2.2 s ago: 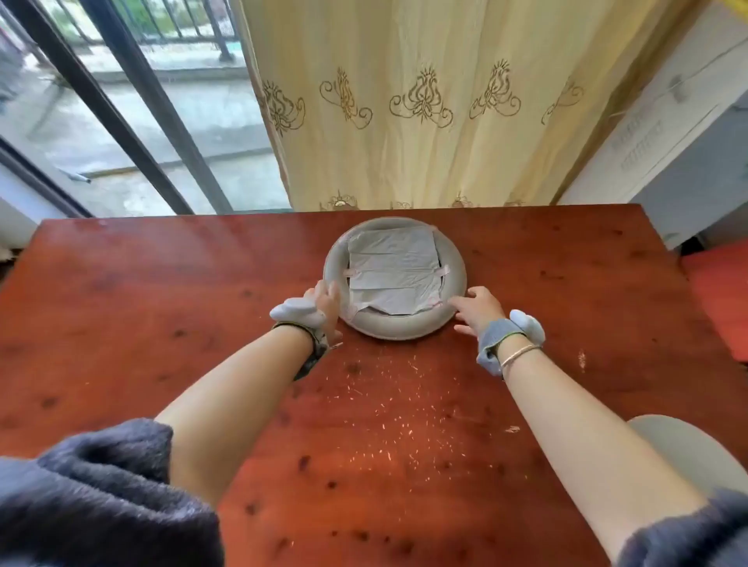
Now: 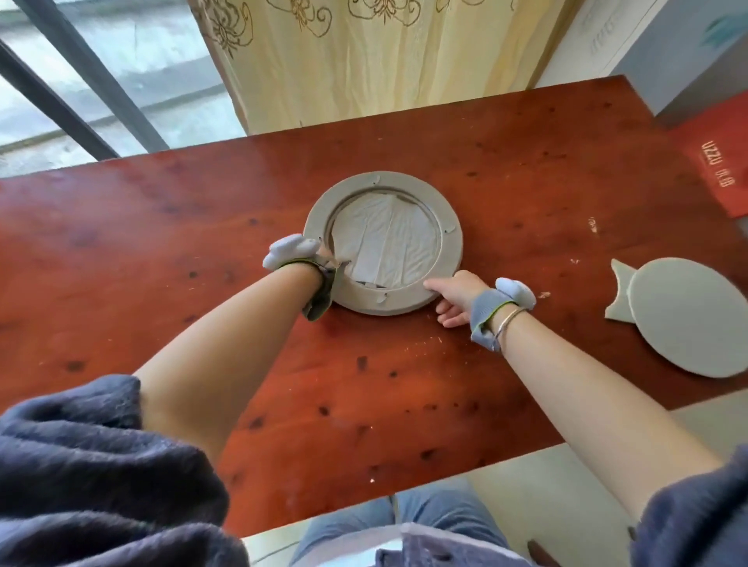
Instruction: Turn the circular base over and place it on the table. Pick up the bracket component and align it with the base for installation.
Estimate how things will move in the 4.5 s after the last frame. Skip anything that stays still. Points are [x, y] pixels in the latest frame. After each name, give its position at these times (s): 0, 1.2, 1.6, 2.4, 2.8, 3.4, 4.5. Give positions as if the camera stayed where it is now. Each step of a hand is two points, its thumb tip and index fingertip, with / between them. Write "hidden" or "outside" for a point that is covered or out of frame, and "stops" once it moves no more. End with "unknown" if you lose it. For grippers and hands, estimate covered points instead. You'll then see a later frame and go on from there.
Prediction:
round gray back panel with stand bracket: [690, 316] [632, 306] [635, 241] [475, 223] [395, 249] [389, 256] [393, 241]
left hand: [337, 209]/[326, 204] [623, 321]/[618, 277] [623, 260]/[615, 244] [478, 258]/[432, 248] [397, 248]/[376, 270] [359, 245]/[351, 248] [334, 213]/[327, 204]
right hand: [422, 285]/[433, 297] [724, 306]/[721, 300] outside [552, 219]/[541, 203] [447, 230]/[434, 223] [427, 239]/[438, 218] [445, 226]/[455, 194]

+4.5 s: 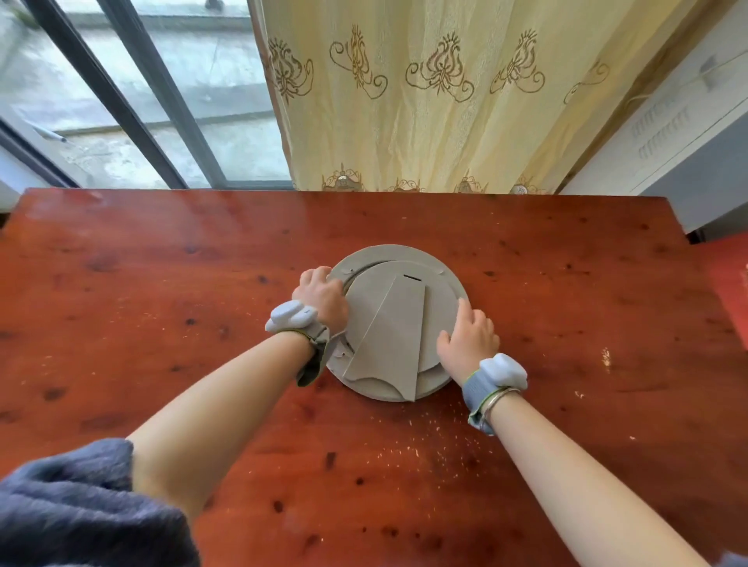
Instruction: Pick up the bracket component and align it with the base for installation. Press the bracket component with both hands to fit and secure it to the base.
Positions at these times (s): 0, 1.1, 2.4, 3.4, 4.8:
left hand: [340, 295]/[337, 281] [357, 328]/[353, 342] [368, 339]/[362, 340] [379, 301]/[366, 276] [368, 321]/[368, 285]
right hand: [448, 332]/[466, 300] [418, 352]/[414, 335] [413, 332]/[421, 305] [404, 301]/[413, 307] [427, 353]/[424, 286]

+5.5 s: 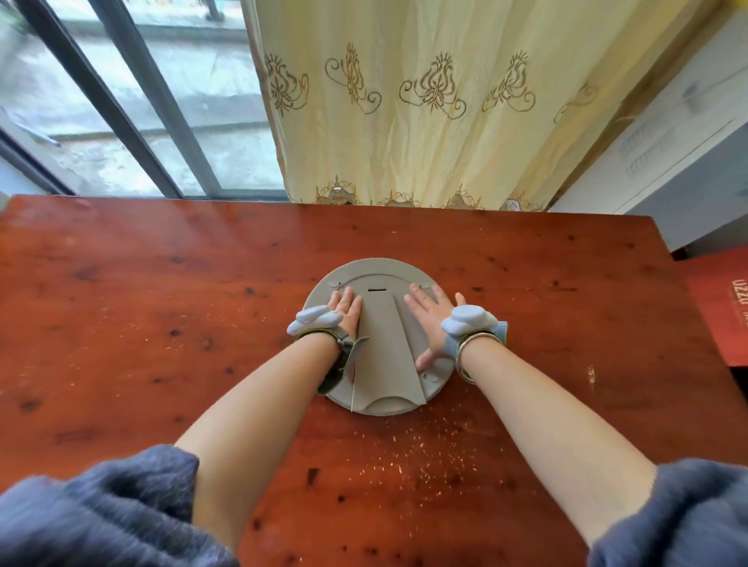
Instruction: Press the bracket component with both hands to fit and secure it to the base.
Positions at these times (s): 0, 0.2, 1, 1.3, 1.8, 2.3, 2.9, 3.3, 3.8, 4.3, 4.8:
left hand: [360, 326]/[355, 293] [343, 342]/[349, 303] [340, 309]/[332, 278] [340, 309]/[332, 279] [340, 310]/[332, 279] [344, 309]/[333, 286] [348, 314]/[335, 303] [348, 311]/[335, 303] [346, 311]/[343, 310] [344, 313]/[348, 306] [339, 311]/[338, 290]
right hand: [409, 364]/[407, 293] [415, 349]/[423, 316] [415, 305]/[418, 293] [417, 304]/[418, 297] [416, 305]/[411, 299] [409, 299]/[416, 290] [412, 303]/[413, 291] [413, 305]/[414, 292] [414, 306]/[413, 292] [414, 305]/[414, 292] [417, 305]/[421, 296]

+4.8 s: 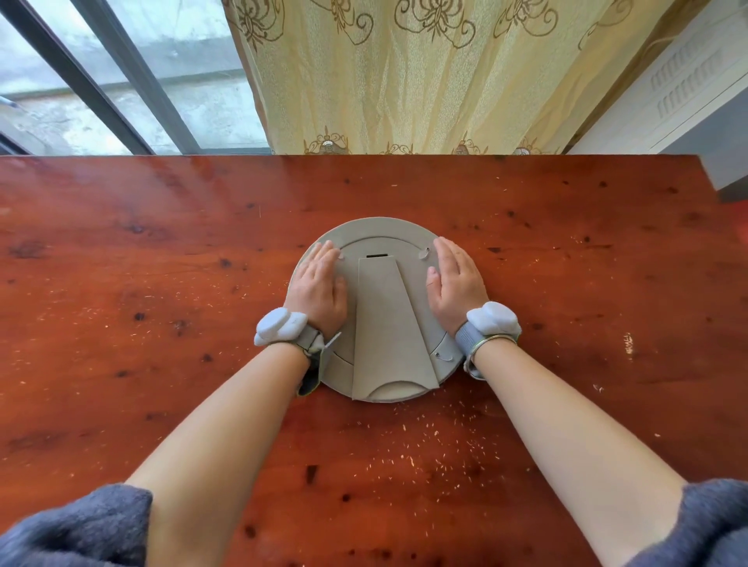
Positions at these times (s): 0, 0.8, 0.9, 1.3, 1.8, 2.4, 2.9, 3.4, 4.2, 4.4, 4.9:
left hand: [334, 282]/[333, 256] [312, 284]/[306, 246] [313, 284]/[307, 247] [314, 291]/[310, 250] [313, 291]/[310, 251] [314, 286]/[310, 250] [312, 291]/[310, 252] [312, 292]/[310, 252] [324, 347]/[308, 277] [319, 346]/[310, 276] [321, 339]/[313, 275]
right hand: [427, 271]/[430, 260] [455, 353]/[460, 331] [452, 352]/[458, 330] [458, 341]/[460, 332] [448, 346]/[455, 323] [444, 338]/[455, 326] [435, 351]/[451, 326] [429, 344]/[437, 339] [412, 335]/[426, 306] [405, 334]/[422, 321] [407, 336]/[422, 321]

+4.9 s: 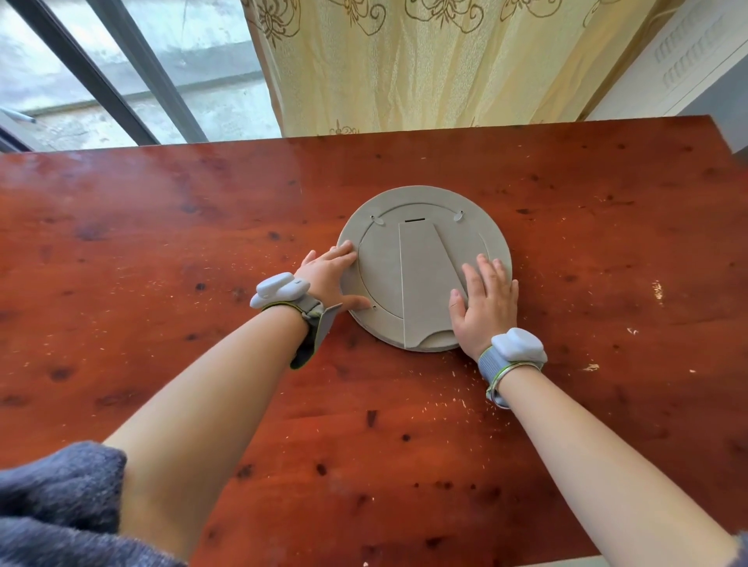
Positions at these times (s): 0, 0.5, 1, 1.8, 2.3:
left hand: [370, 300]/[356, 244] [376, 301]/[354, 258] [381, 295]/[352, 266] [381, 296]/[359, 268] [381, 267]/[380, 236]

